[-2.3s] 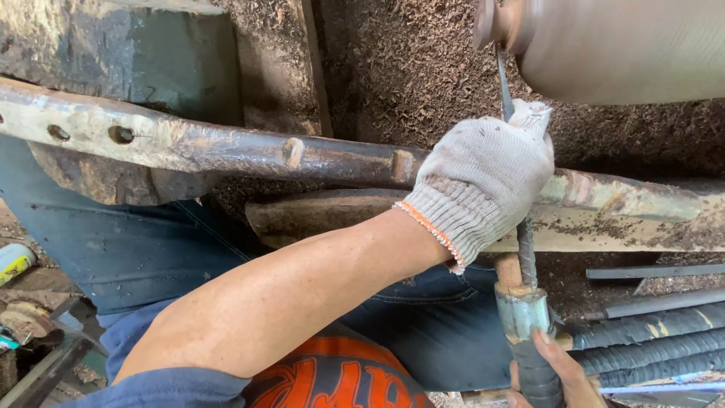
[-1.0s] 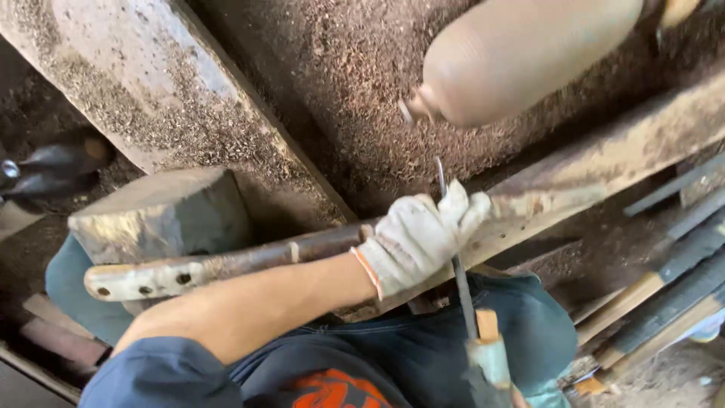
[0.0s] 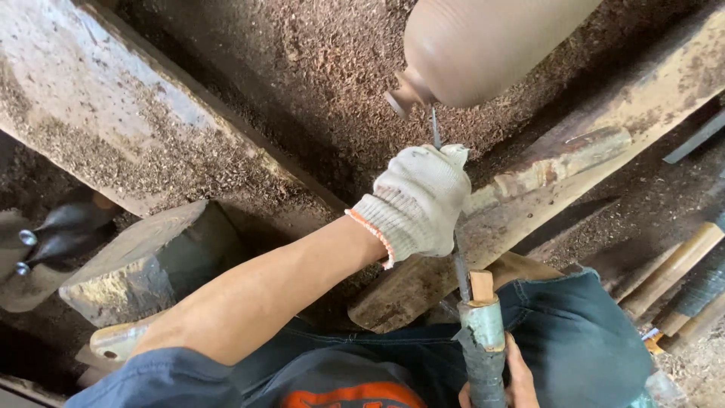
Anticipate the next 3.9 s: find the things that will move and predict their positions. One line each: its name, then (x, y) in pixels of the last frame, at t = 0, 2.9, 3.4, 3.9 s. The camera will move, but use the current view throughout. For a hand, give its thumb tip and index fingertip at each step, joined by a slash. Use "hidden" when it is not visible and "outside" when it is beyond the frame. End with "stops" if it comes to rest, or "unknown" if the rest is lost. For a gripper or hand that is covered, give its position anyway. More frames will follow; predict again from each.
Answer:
long-handled woodturning chisel: (469, 292) (444, 275) (439, 275) (463, 279)
left hand: (430, 228)/(426, 207) (424, 212)/(426, 193) (420, 212)/(424, 177) (424, 203)/(423, 182)

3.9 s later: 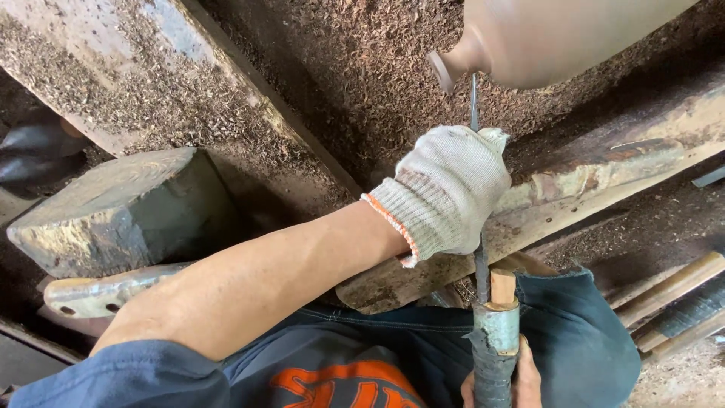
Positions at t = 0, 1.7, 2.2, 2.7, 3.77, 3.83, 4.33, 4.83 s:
long wooden tool-rest bar with holes: (517, 196) (515, 195) (513, 190) (515, 192) (512, 186) (511, 187) (367, 204) (367, 204)
left hand: (474, 205)/(477, 180) (457, 217)/(464, 191) (458, 221)/(462, 195) (462, 217)/(469, 187) (462, 213)/(464, 191) (459, 213)/(462, 191) (452, 32)/(420, 36) (429, 165)/(457, 135)

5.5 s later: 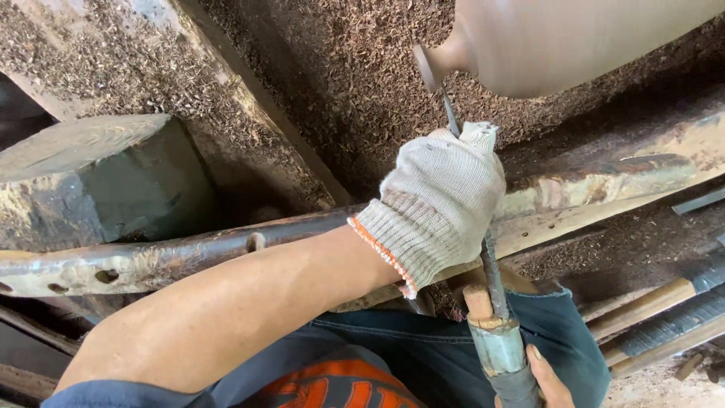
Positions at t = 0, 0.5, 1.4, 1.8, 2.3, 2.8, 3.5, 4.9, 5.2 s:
left hand: (478, 191)/(473, 154) (476, 205)/(476, 173) (472, 218)/(477, 175) (476, 215)/(474, 187) (473, 212)/(479, 172) (467, 232)/(468, 193) (471, 219)/(468, 188) (474, 216)/(479, 180) (476, 211)/(476, 176)
right hand: (522, 375)/(518, 350) (519, 375)/(508, 346) (499, 384)/(508, 351) (518, 365)/(500, 353) (506, 379)/(506, 353) (523, 371)/(511, 350) (533, 359)/(505, 352) (518, 378)/(509, 358) (508, 373)/(507, 349)

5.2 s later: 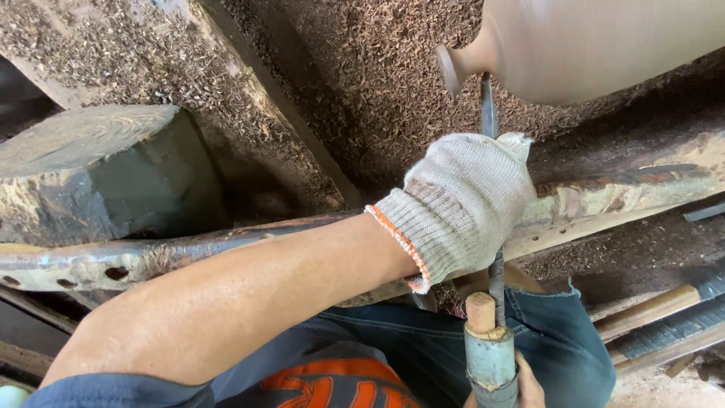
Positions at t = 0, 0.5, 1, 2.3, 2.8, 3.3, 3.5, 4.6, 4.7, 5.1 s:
long-handled woodturning chisel: (496, 290) (498, 284) (503, 284) (494, 289) (486, 284) (484, 283) (480, 284) (483, 292) (481, 292) (474, 295)
long wooden tool-rest bar with holes: (340, 218) (336, 214) (338, 213) (344, 213) (334, 221) (338, 217) (330, 220) (556, 197) (553, 195) (550, 200)
left hand: (495, 219)/(497, 183) (484, 233)/(488, 199) (482, 226)/(483, 192) (495, 221)/(497, 199) (483, 229)/(502, 196) (491, 228)/(507, 184) (491, 228)/(508, 182) (491, 212)/(503, 187) (488, 213)/(501, 192) (481, 218)/(495, 194)
right hand: (503, 369)/(503, 346) (518, 363)/(505, 344) (534, 358)/(514, 347) (508, 353)/(487, 344) (502, 332)/(458, 348) (491, 330)/(448, 355) (486, 334)/(446, 360) (490, 354)/(440, 358) (488, 353)/(438, 356) (480, 351)/(435, 348)

